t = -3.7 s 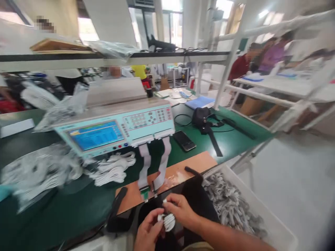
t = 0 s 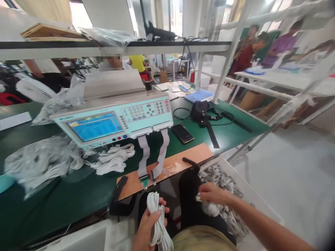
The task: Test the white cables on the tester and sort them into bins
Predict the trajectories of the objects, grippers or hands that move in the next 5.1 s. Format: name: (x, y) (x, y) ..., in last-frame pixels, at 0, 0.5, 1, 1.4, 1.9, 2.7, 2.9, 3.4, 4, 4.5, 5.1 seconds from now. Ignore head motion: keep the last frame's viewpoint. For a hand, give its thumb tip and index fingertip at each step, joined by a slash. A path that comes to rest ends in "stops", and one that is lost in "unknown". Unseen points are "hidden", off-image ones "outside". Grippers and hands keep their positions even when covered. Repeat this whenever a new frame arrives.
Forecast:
coiled white cable: (153, 206) (168, 208) (158, 208) (155, 202) (156, 205) (153, 199) (153, 199) (151, 200) (151, 201) (152, 201) hidden
coiled white cable: (165, 241) (154, 226) (144, 212) (141, 231) (140, 210) (144, 221) (145, 223) hidden hidden hidden (162, 219)
left hand: (161, 209)/(161, 201) (173, 213)/(170, 201) (156, 203)/(154, 207) (150, 196)/(150, 196) (148, 205)/(155, 195) (145, 193)/(148, 202) (145, 192)/(149, 199) unknown
right hand: (198, 198)/(199, 201) (173, 203)/(171, 208) (161, 196)/(160, 199) (155, 189)/(155, 194) (154, 189)/(155, 194) (150, 187)/(153, 192) (150, 187)/(153, 192) (150, 187)/(151, 192) (151, 187)/(150, 193) (149, 189)/(151, 194) (190, 201)/(187, 194)

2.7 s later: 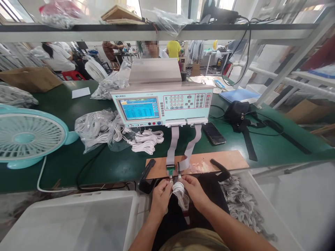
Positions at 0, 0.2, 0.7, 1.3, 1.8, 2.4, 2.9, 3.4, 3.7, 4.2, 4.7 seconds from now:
coiled white cable: (169, 206) (169, 209) hidden hidden hidden (187, 213) (199, 201) (195, 205) (183, 216) (183, 199) (182, 193)
right hand: (179, 179)/(180, 184) (179, 178)/(180, 183) (179, 178)/(178, 183) (180, 179)/(176, 183) (178, 180)/(177, 184) (217, 207)/(214, 198) (198, 208)/(199, 197) (194, 218)/(194, 202) (192, 208)/(185, 209) (183, 184)/(184, 189) (180, 180)/(180, 185)

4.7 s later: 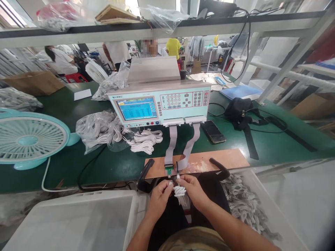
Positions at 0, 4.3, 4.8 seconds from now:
right hand: (177, 180)/(178, 185) (208, 206)/(205, 203) (205, 204)/(206, 200)

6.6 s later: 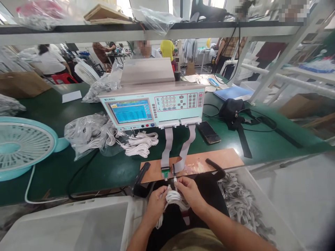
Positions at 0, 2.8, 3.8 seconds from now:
coiled white cable: (159, 220) (187, 200) (175, 194)
left hand: (172, 188)/(174, 193) (185, 201)/(184, 191) (170, 189)/(169, 184)
right hand: (175, 182)/(178, 188) (191, 209)/(189, 205) (177, 183)/(176, 189)

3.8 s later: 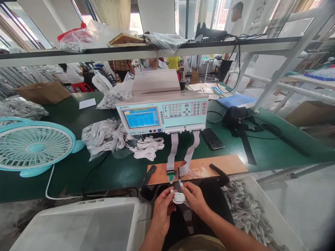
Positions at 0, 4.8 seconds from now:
left hand: (175, 191)/(173, 187) (172, 197)/(178, 200)

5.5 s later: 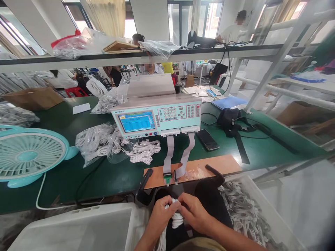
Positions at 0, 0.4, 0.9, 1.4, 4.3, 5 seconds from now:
coiled white cable: (177, 216) (179, 206) (177, 202) (175, 200) hidden hidden
coiled white cable: (162, 239) (169, 233) (168, 230) (167, 227) (177, 222) (191, 210)
left hand: (178, 202)/(172, 211) (177, 193)/(177, 202) (173, 191)/(175, 196) (171, 190)/(175, 193) (172, 192)/(175, 196) (190, 239)/(195, 222)
right hand: (179, 205)/(181, 210) (180, 191)/(183, 196) (177, 188)/(179, 194) (176, 187)/(179, 192) unknown

